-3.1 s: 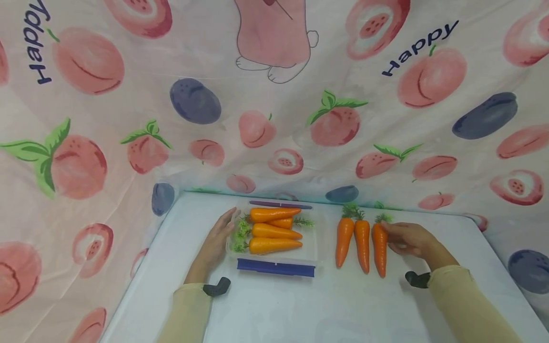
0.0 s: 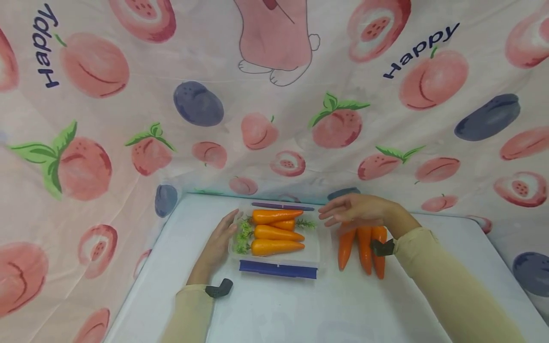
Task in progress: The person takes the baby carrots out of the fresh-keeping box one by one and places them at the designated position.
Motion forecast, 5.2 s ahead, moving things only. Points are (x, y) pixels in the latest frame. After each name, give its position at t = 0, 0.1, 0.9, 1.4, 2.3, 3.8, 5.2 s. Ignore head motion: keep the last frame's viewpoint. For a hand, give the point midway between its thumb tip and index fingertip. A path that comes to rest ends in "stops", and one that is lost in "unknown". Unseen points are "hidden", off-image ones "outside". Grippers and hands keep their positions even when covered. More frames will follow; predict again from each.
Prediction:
yellow-orange toy carrot with green leaves: (275, 247) (275, 247) (275, 247) (275, 247) (273, 251) (274, 252) (300, 224)
right hand: (326, 216) (322, 215) (287, 222) (273, 233) (264, 243) (261, 247) (293, 206)

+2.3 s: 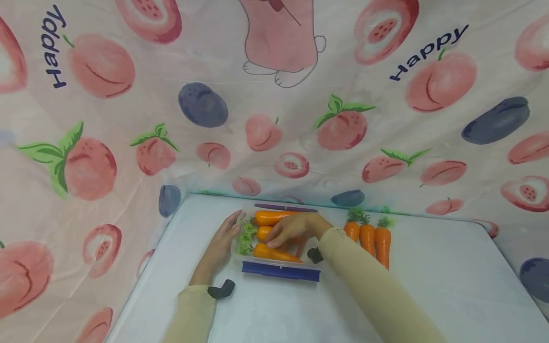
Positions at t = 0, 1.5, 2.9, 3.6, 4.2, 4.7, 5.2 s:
yellow-orange toy carrot with green leaves: (275, 252) (277, 253) (304, 225) (330, 226) (352, 226) (370, 228) (390, 230)
right hand: (267, 245) (264, 248) (297, 207) (325, 205) (351, 206) (369, 207) (389, 211)

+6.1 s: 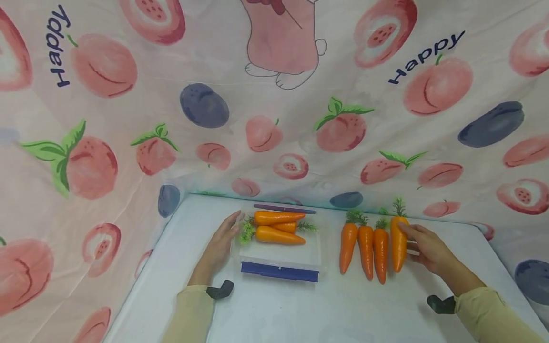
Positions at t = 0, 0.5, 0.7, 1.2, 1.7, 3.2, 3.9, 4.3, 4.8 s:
yellow-orange toy carrot with green leaves: (399, 242) (399, 248) (397, 250) (397, 252) (395, 254) (399, 255) stops
right hand: (399, 226) (401, 233) (402, 235) (399, 237) (397, 240) (403, 241) (402, 231) (386, 224) (358, 216)

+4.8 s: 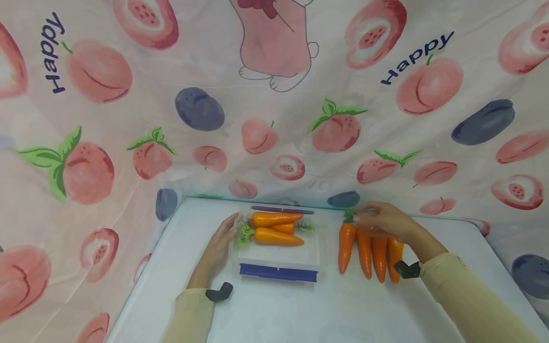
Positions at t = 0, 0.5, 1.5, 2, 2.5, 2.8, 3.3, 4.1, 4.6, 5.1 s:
orange toy carrot with green leaves: (274, 219) (274, 219) (274, 219) (271, 220) (270, 227) (272, 230) (284, 223) (359, 212) (398, 228) (413, 244)
right hand: (355, 215) (328, 211) (282, 211) (265, 215) (262, 223) (262, 227) (274, 216) (350, 200) (394, 211) (414, 227)

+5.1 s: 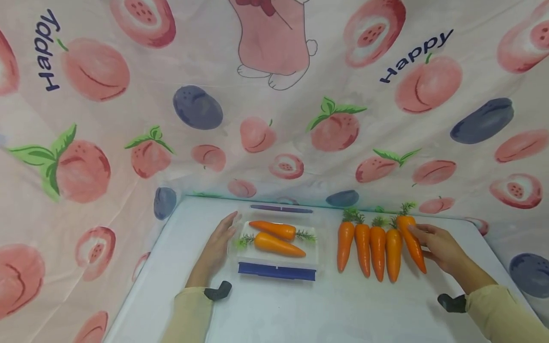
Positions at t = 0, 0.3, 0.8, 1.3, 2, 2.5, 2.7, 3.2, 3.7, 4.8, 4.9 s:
orange toy carrot with green leaves: (412, 242) (414, 247) (406, 255) (399, 256) (403, 258) (401, 264) stops
right hand: (412, 225) (418, 230) (410, 237) (402, 239) (408, 241) (412, 234) (406, 228) (382, 216) (348, 210) (278, 221) (273, 222)

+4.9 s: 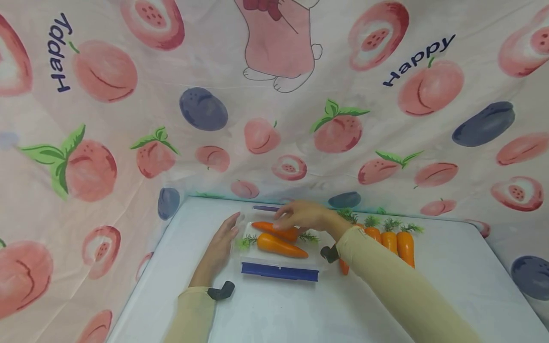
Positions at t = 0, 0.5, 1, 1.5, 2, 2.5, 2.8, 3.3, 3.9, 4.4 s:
yellow-orange toy carrot with green leaves: (280, 246) (280, 246) (279, 251) (278, 253) (277, 251) (282, 239) (288, 235) (300, 226) (340, 222) (374, 233)
right hand: (275, 224) (263, 232) (261, 239) (263, 245) (264, 240) (271, 223) (278, 216) (293, 205) (334, 198) (369, 206)

